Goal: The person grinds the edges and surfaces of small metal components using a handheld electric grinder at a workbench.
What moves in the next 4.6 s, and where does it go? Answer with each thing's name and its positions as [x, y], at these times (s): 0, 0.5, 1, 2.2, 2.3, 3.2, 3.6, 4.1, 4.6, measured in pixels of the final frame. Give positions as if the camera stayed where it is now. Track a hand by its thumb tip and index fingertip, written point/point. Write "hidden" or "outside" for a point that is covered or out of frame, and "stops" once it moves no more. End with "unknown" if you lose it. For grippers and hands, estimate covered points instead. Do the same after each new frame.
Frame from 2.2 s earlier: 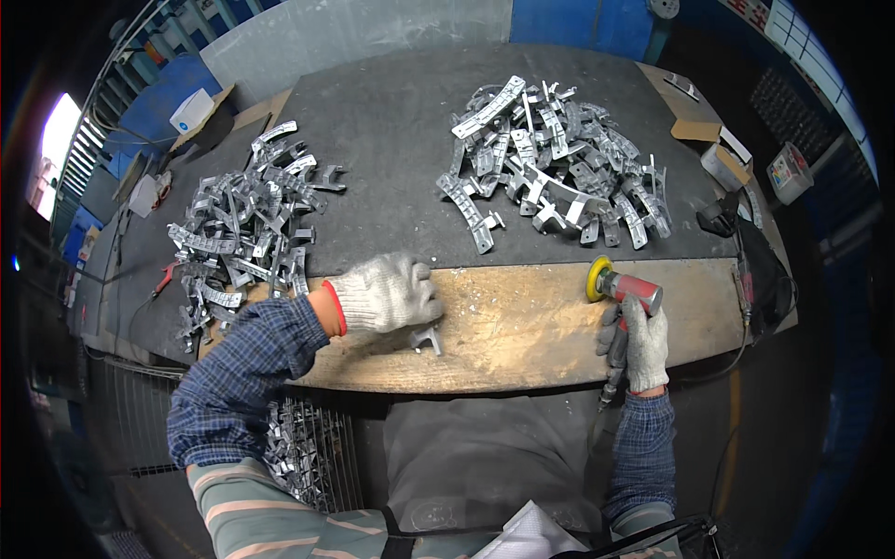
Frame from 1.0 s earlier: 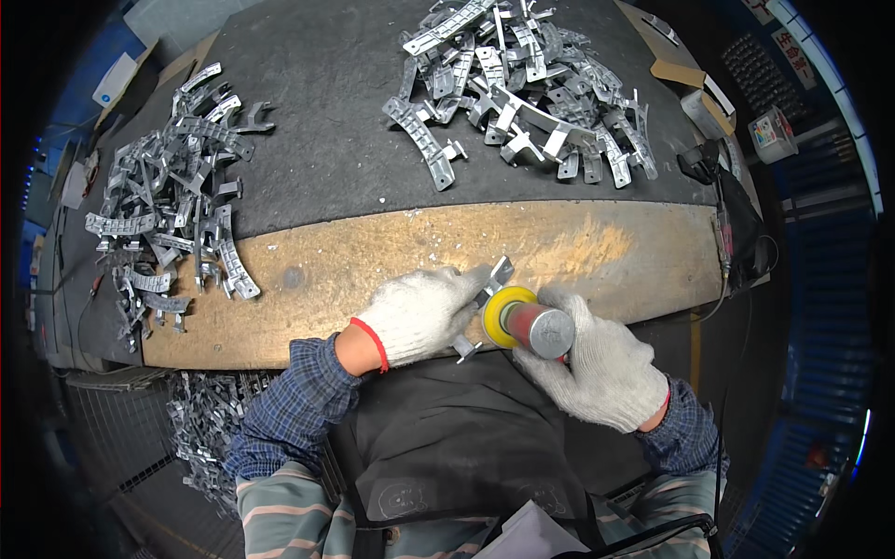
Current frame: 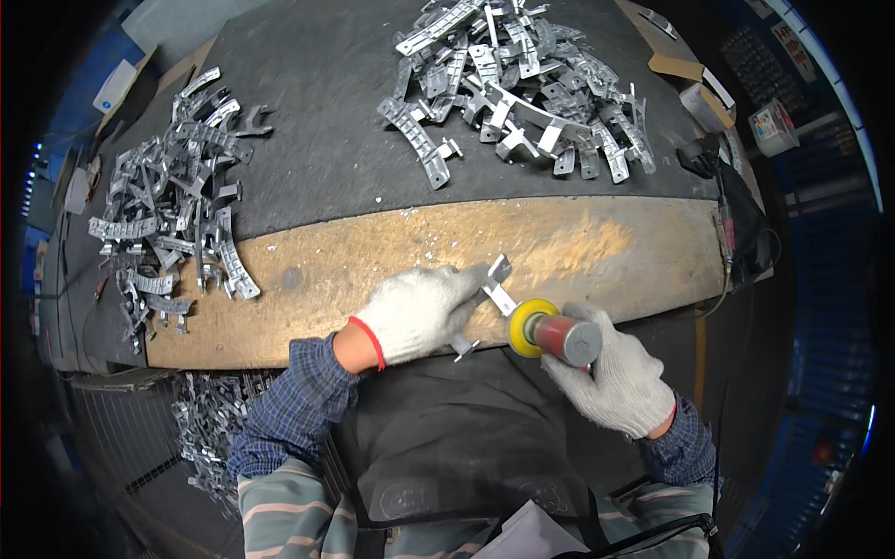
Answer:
red handheld grinder with yellow disc: [557, 335] [490, 361] [518, 382] [644, 243] [638, 240] [627, 240] [637, 247] [632, 243] [615, 281]
curved metal bracket: [475, 296] [477, 296] [477, 296] [460, 240] [433, 161] [355, 94] stops
curved metal bracket: hidden hidden hidden hidden hidden hidden [202, 202] [383, 247] [377, 281]
left hand: [470, 311]/[477, 276] [473, 307]/[485, 284] [471, 305]/[486, 276] [443, 247]/[444, 230] [400, 178]/[413, 162] [205, 229]/[179, 220] [208, 212]/[204, 195] [347, 226]/[343, 184] [357, 282]/[376, 252]
right hand: [547, 367]/[572, 313] [487, 401]/[508, 326] [514, 421]/[533, 359] [653, 250]/[631, 260] [647, 249]/[627, 261] [638, 252]/[623, 256] [641, 258]/[630, 257] [635, 255]/[625, 253] [615, 303]/[616, 276]

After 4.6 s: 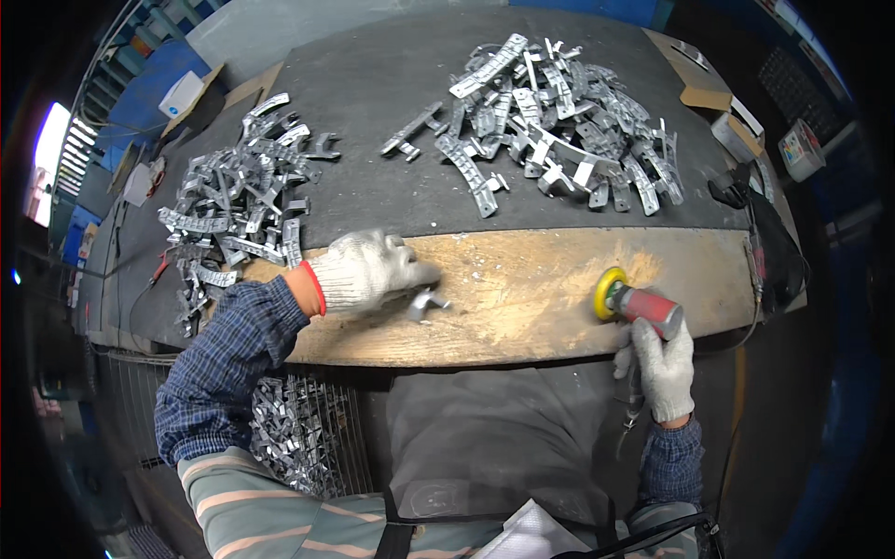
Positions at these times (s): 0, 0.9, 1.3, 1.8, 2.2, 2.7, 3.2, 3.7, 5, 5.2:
red handheld grinder with yellow disc: [639, 303] [554, 344] [564, 360] [560, 333] [579, 363] [511, 371] [539, 395] [513, 374] [652, 264] [667, 267]
curved metal bracket: [424, 296] [509, 320] [509, 318] [511, 320] [505, 315] [503, 315] [506, 315] [505, 316] [442, 150] [433, 128]
left hand: [406, 295]/[424, 271] [504, 333]/[514, 300] [502, 332]/[510, 303] [501, 334]/[510, 303] [504, 326]/[513, 298] [512, 320]/[515, 302] [510, 317]/[516, 304] [512, 318]/[516, 303] [397, 179]/[407, 156] [336, 234]/[342, 213]
right hand: [638, 324]/[640, 300] [544, 376]/[573, 320] [552, 392]/[582, 334] [550, 363]/[577, 312] [569, 394]/[596, 342] [506, 404]/[532, 341] [533, 431]/[553, 372] [510, 410]/[534, 351] [648, 272]/[646, 272] [666, 272]/[662, 275]

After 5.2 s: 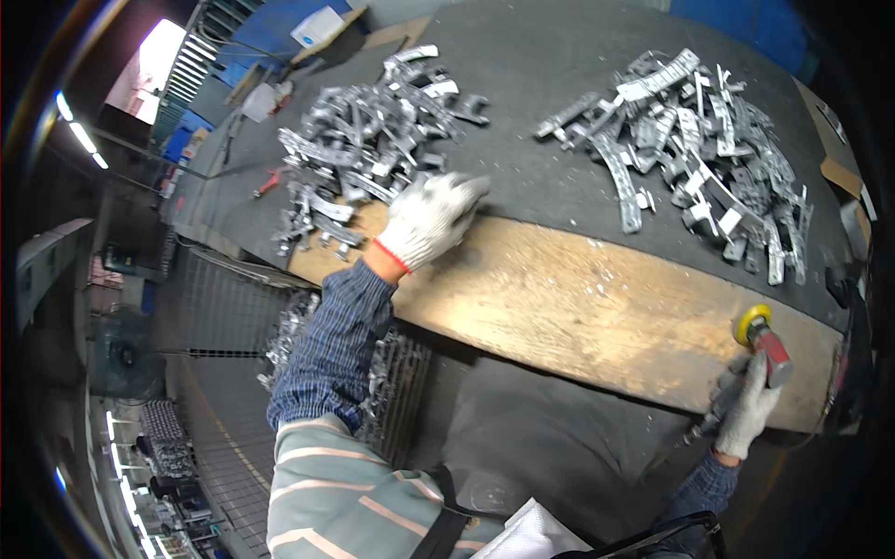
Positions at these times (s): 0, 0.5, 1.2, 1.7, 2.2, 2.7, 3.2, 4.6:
red handheld grinder with yellow disc: [766, 345] [763, 346] [761, 341] [689, 384] [655, 392] [649, 406] [647, 386] [605, 405]
curved metal bracket: [434, 221] [441, 225] [575, 300] [609, 343] [616, 346] [616, 345] [617, 345] [609, 345]
left hand: [470, 205]/[481, 186] [438, 218]/[456, 202] [555, 281]/[588, 274] [593, 348]/[617, 318] [604, 358]/[626, 330] [602, 359]/[623, 331] [597, 360]/[626, 327] [606, 354]/[625, 336]
right hand: [765, 351]/[760, 351] [758, 355]/[756, 351] [753, 349]/[751, 344] [667, 410]/[706, 364] [632, 421]/[676, 375] [627, 435]/[675, 388] [629, 416]/[672, 371] [587, 440]/[633, 383]

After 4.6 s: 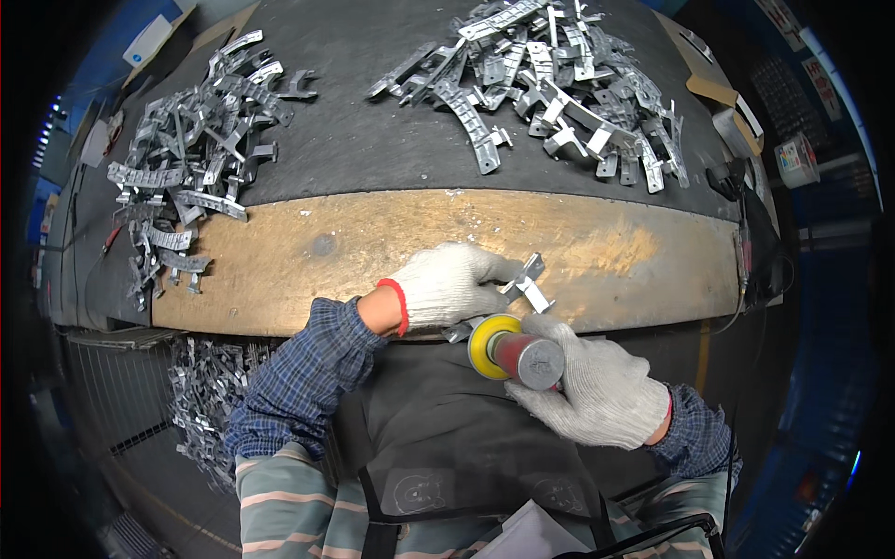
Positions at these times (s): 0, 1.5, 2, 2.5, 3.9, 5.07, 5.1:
red handheld grinder with yellow disc: [520, 355] [596, 336] [665, 242] [670, 244] [616, 313] [585, 347] [587, 339]
curved metal bracket: [502, 292] [498, 291] [474, 144] [443, 78] stops
left hand: [500, 302]/[513, 277] [499, 300]/[506, 279] [456, 157]/[466, 137] [373, 174]/[374, 141] [507, 307]/[518, 278] stops
right hand: [517, 396]/[541, 323] [590, 368]/[614, 323] [659, 249]/[653, 252] [668, 251]/[656, 259] [607, 344]/[627, 293] [576, 379]/[602, 319] [578, 374]/[604, 315]

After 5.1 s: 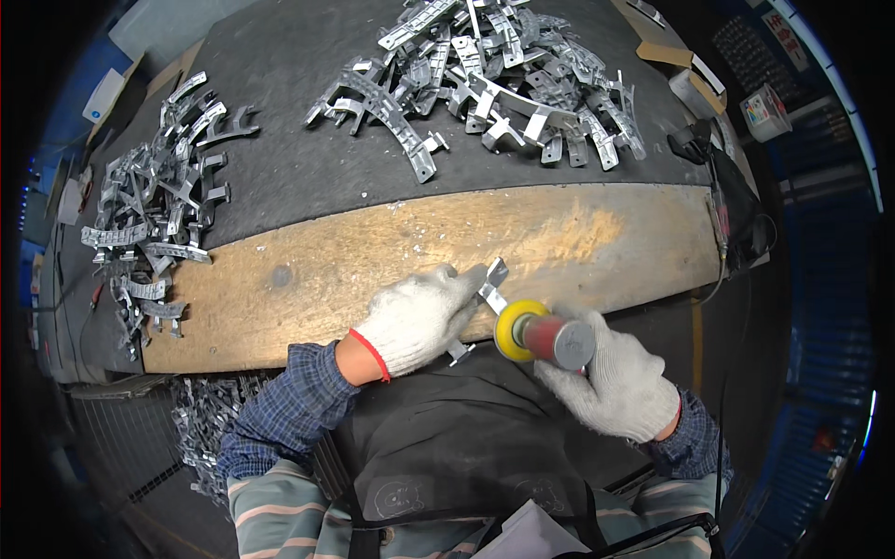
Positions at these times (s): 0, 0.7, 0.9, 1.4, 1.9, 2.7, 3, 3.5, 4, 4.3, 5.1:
red handheld grinder with yellow disc: [548, 337] [555, 350] [503, 361] [504, 382] [478, 363] [638, 225] [633, 223] [642, 225] [638, 227] [636, 221] [583, 268]
curved metal bracket: [473, 298] [472, 295] [470, 297] [471, 295] [474, 297] [472, 290] [388, 62] [372, 60] stops
curved metal bracket: [232, 130] [232, 130] [232, 130] [232, 130] [232, 130] [232, 130] [235, 130] [240, 131] [244, 131] [298, 175] [422, 278]
left hand: [468, 312]/[475, 285] [480, 301]/[479, 279] [476, 303]/[479, 282] [477, 299]/[479, 282] [477, 303]/[484, 282] [463, 299]/[470, 276] [361, 75]/[400, 58] [235, 144]/[253, 111] [230, 138]/[248, 109] [291, 198]/[339, 171] [430, 284]/[438, 242]
right hand: [542, 374]/[565, 309] [548, 384]/[570, 315] [501, 402]/[520, 322] [505, 419]/[523, 345] [479, 403]/[496, 321] [620, 238]/[631, 226] [620, 237]/[631, 221] [628, 241]/[635, 229] [634, 236]/[632, 242] [630, 233]/[630, 237] [582, 295]/[591, 257]

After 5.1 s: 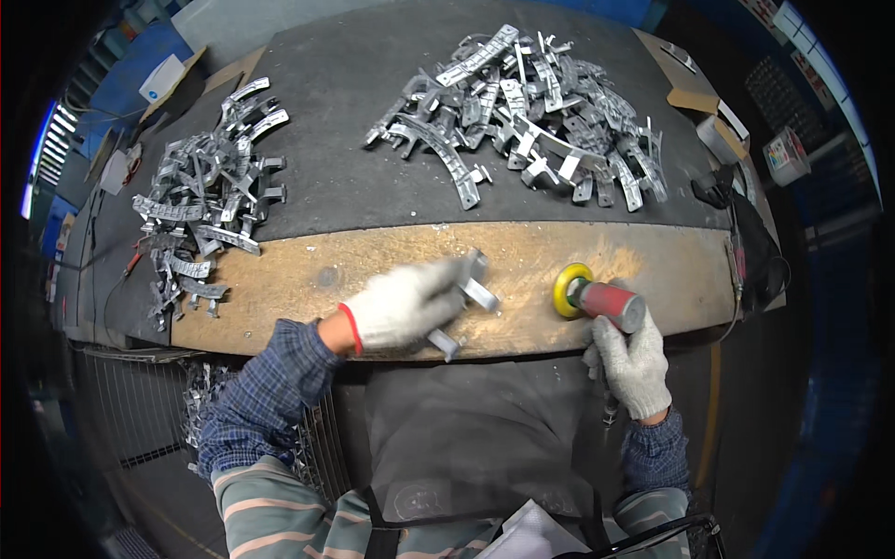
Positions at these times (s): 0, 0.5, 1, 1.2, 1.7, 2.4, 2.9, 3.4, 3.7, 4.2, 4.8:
red handheld grinder with yellow disc: [601, 299] [550, 347] [535, 344] [545, 363] [538, 331] [506, 368] [515, 383] [496, 364] [520, 384] [622, 262] [645, 261]
curved metal bracket: [459, 289] [485, 314] [487, 316] [486, 315] [488, 318] [486, 309] [489, 308] [492, 310] [494, 310] [494, 312] [425, 99]
left hand: [463, 300]/[473, 265] [479, 328]/[487, 293] [481, 330]/[489, 295] [481, 330]/[490, 293] [481, 331]/[491, 291] [488, 316]/[489, 297] [489, 316]/[494, 294] [491, 314]/[497, 294] [491, 317]/[495, 297] [476, 327]/[489, 303] [393, 106]/[418, 91]
right hand: [598, 323]/[609, 290] [544, 379]/[568, 324] [529, 378]/[557, 320] [540, 395]/[568, 338] [532, 362]/[559, 309] [506, 407]/[530, 338] [512, 416]/[533, 348] [493, 398]/[517, 337] [520, 420]/[539, 358] [608, 288]/[612, 276] [638, 279]/[641, 273]

